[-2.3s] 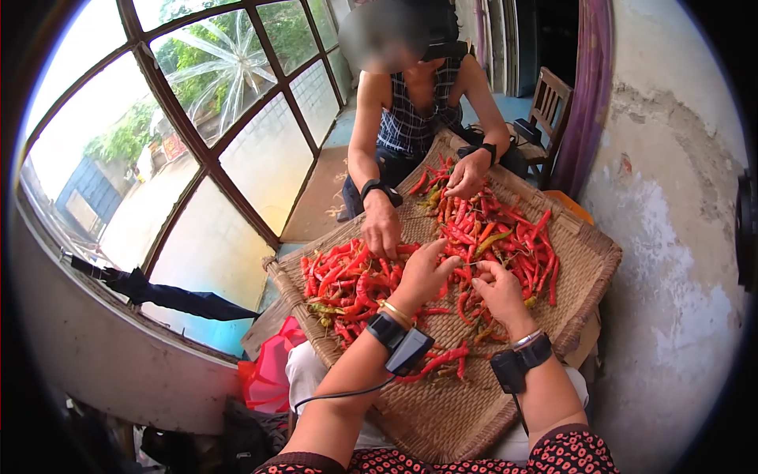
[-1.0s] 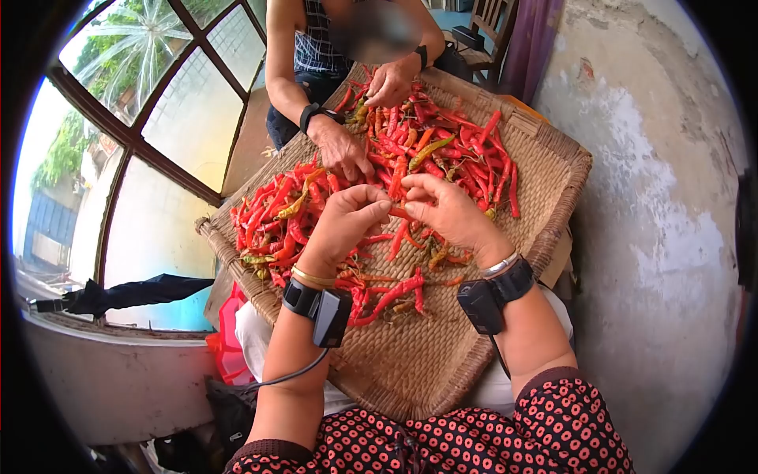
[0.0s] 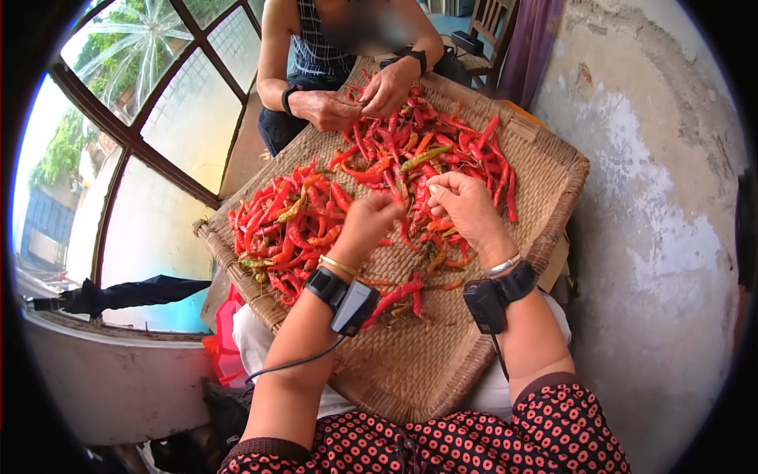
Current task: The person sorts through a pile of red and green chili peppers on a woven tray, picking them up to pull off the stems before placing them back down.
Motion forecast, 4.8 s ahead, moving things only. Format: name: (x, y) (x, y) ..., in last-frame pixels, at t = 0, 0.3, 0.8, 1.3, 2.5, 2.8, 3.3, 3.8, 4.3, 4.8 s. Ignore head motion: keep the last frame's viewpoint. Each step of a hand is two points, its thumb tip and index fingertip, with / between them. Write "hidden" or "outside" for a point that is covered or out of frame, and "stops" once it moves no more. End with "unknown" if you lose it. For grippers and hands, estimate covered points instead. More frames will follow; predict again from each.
long red chili pepper: hidden hidden hidden hidden hidden (389, 216) (411, 221) hidden hidden hidden
green chili pepper: (425, 156) (425, 156) (425, 156) (425, 156) (425, 156) (425, 156) (425, 156) (425, 156) (425, 156) (427, 187)
left hand: (401, 205)/(404, 207) (410, 234)/(394, 228) (406, 230)/(402, 225) (383, 202)/(389, 209) (378, 244)/(374, 239) (392, 225)/(388, 220) (405, 220)/(407, 221) (394, 209)/(398, 190) (399, 191)/(400, 181) (404, 204)/(410, 197)
right hand: (431, 188)/(425, 187) (427, 190)/(422, 191) (404, 218)/(407, 212) (405, 213)/(402, 190) (406, 239)/(407, 226) (390, 230)/(397, 216) (408, 217)/(412, 218) (433, 164)/(427, 158) (457, 153)/(446, 153) (460, 152)/(451, 151)

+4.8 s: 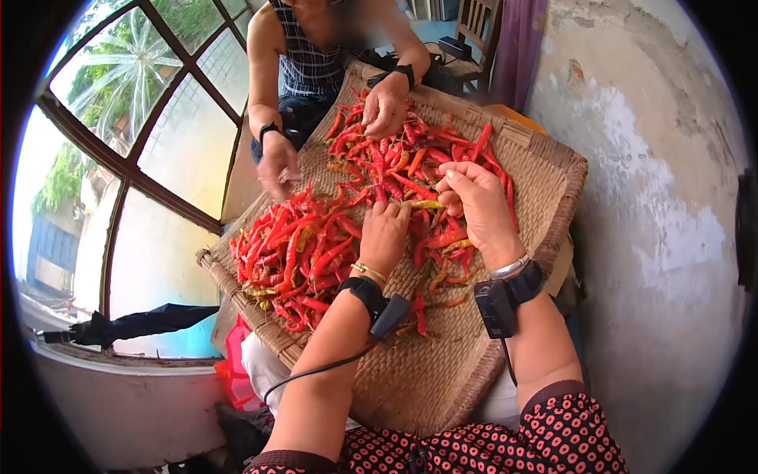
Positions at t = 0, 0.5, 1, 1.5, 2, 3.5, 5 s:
slender red chili pepper: hidden hidden (417, 204) (353, 233) (353, 233) hidden hidden
red chili pepper: hidden hidden hidden hidden hidden (362, 236) (360, 253)
left hand: (401, 225)/(407, 216) (411, 215)/(407, 208) (417, 222)/(423, 227) (431, 298)/(435, 279) (350, 263)/(341, 236) (374, 240)/(386, 246) (398, 302)/(392, 296)
right hand: (452, 171)/(442, 170) (420, 198)/(425, 193) (439, 185)/(436, 178) (426, 203)/(422, 198) (419, 213)/(415, 208) (426, 183)/(427, 172) (416, 207)/(410, 204)

